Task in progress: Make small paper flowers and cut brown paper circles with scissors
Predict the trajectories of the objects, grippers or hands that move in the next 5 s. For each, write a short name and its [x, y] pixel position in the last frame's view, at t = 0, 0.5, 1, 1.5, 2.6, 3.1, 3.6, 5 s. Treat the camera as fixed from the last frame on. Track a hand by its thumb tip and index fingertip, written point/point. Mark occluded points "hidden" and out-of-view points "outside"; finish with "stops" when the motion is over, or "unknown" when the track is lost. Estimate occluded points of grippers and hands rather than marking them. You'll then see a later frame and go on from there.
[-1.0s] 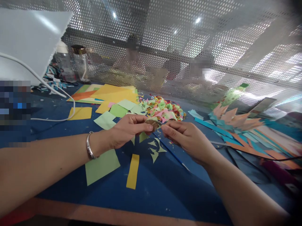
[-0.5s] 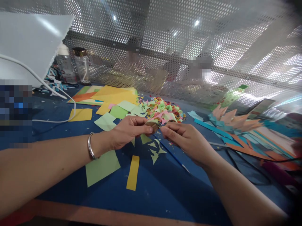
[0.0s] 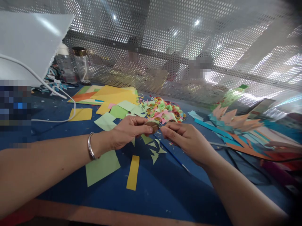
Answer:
brown cardboard circle with pale green paper backing: [152, 126] [152, 127] [151, 127] [151, 128] [151, 130] [150, 132] [150, 135] [151, 127]
left hand: [156, 131]/[156, 132] [159, 133]/[155, 134] [156, 133]/[155, 134] [154, 134]/[151, 137] [153, 136]/[149, 138] [152, 136]/[149, 140] [150, 137]/[153, 142] [149, 131]/[151, 133]
right hand: [160, 128]/[169, 142] [159, 129]/[170, 142] [160, 129]/[169, 142] [159, 130]/[168, 142] [158, 131]/[167, 143] [157, 132]/[166, 143] [157, 133]/[166, 144] [152, 131]/[156, 132]

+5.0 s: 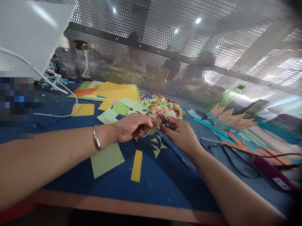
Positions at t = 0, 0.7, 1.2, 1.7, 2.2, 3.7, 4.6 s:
brown cardboard circle with pale green paper backing: [154, 123] [160, 153] [155, 163] stops
brown cardboard circle: hidden [108, 132] [108, 132] [108, 132] [108, 132] [133, 130] [160, 145]
small dark scissors: [165, 121] [172, 121] [176, 121] [165, 144] [167, 145] [166, 146] [175, 159]
left hand: [153, 127]/[154, 128] [165, 159]/[159, 158] [170, 152]/[147, 159] [135, 124]/[133, 114] [141, 127]/[133, 108] [137, 128]/[134, 126] [121, 106]/[123, 106]

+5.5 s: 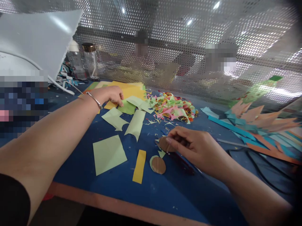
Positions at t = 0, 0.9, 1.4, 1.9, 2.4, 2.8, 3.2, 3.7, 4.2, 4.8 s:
brown cardboard circle: [166, 144] [167, 140] [173, 128] [167, 133] [164, 138] [163, 138] [160, 140] [161, 143] [162, 137] [167, 128]
bright green paper square: [126, 106] [143, 90] [162, 114] [163, 125] [162, 128] [161, 126] [158, 134] [159, 136] [161, 128] [170, 117]
left hand: [122, 106]/[123, 102] [136, 82]/[134, 80] [160, 121]/[164, 115] [165, 121]/[167, 129] [169, 127]/[164, 133] [167, 138]/[165, 135] [165, 129]/[163, 140] [165, 138]/[165, 140] [163, 143]/[166, 134] [172, 130]/[170, 121]
right hand: [167, 139]/[170, 145] [170, 135]/[171, 139] [175, 123]/[177, 126] [170, 130]/[171, 132] [167, 135]/[168, 137] [165, 135]/[169, 134] [163, 138]/[164, 136] [163, 139]/[160, 136] [168, 131]/[171, 123] [171, 128]/[172, 131]

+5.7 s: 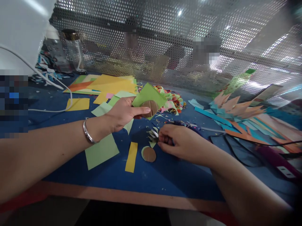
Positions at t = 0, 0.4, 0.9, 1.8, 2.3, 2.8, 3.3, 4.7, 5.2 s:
brown cardboard circle: [150, 109] [151, 109] [154, 107] [156, 110] [157, 111] [157, 112] [156, 112] [155, 110] [154, 111]
small dark scissors: [165, 139] [164, 133] [162, 126] [170, 115] [170, 114] [170, 114] [170, 114] [169, 112] [168, 112]
left hand: [154, 110]/[151, 107] [156, 110]/[152, 106] [159, 107]/[154, 104] [163, 110]/[156, 107] [164, 113]/[160, 106] [163, 114]/[160, 105] [162, 113]/[160, 106] [160, 112]/[154, 110] [159, 111]/[152, 113]
right hand: [163, 143]/[164, 144] [163, 125]/[167, 129] [162, 113]/[161, 120] [169, 105]/[174, 122] [172, 105]/[175, 122] [172, 106]/[176, 122] [172, 107]/[176, 123] [171, 108]/[175, 122] [170, 109]/[170, 122]

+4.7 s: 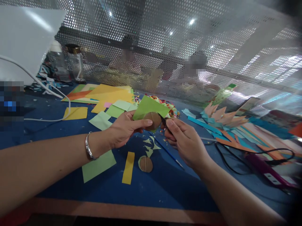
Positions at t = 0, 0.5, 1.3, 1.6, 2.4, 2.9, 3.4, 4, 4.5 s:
brown cardboard circle: [152, 121] [150, 122] [149, 121] [146, 119] [150, 125] [151, 126] [149, 126] stops
left hand: [156, 122]/[151, 121] [155, 122]/[149, 123] [153, 121]/[151, 120] [151, 119]/[151, 116] [154, 126]/[154, 127] [154, 126]/[153, 126] [155, 128]/[153, 124] [153, 125]/[152, 123] [153, 125]/[153, 123]
right hand: [166, 119]/[170, 132] [165, 120]/[166, 132] [163, 121]/[163, 132] [165, 120]/[161, 131] [162, 121]/[166, 133] [163, 121]/[166, 134] [162, 123]/[167, 135] [162, 123]/[161, 134] [162, 122]/[164, 134]

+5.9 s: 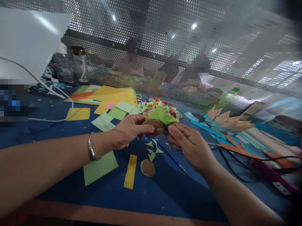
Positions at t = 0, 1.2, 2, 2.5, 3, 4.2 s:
bright green paper square: [161, 117] [162, 118] [162, 120] [161, 125] [159, 130] [156, 135]
left hand: [158, 130]/[155, 129] [160, 130]/[157, 125] [158, 131]/[159, 126] [156, 131]/[158, 129] [154, 133]/[155, 132] [150, 138]/[155, 137]
right hand: [168, 126]/[175, 140] [168, 127]/[172, 140] [168, 126]/[168, 139] [168, 128]/[169, 140] [167, 129]/[169, 140] [164, 132]/[166, 142]

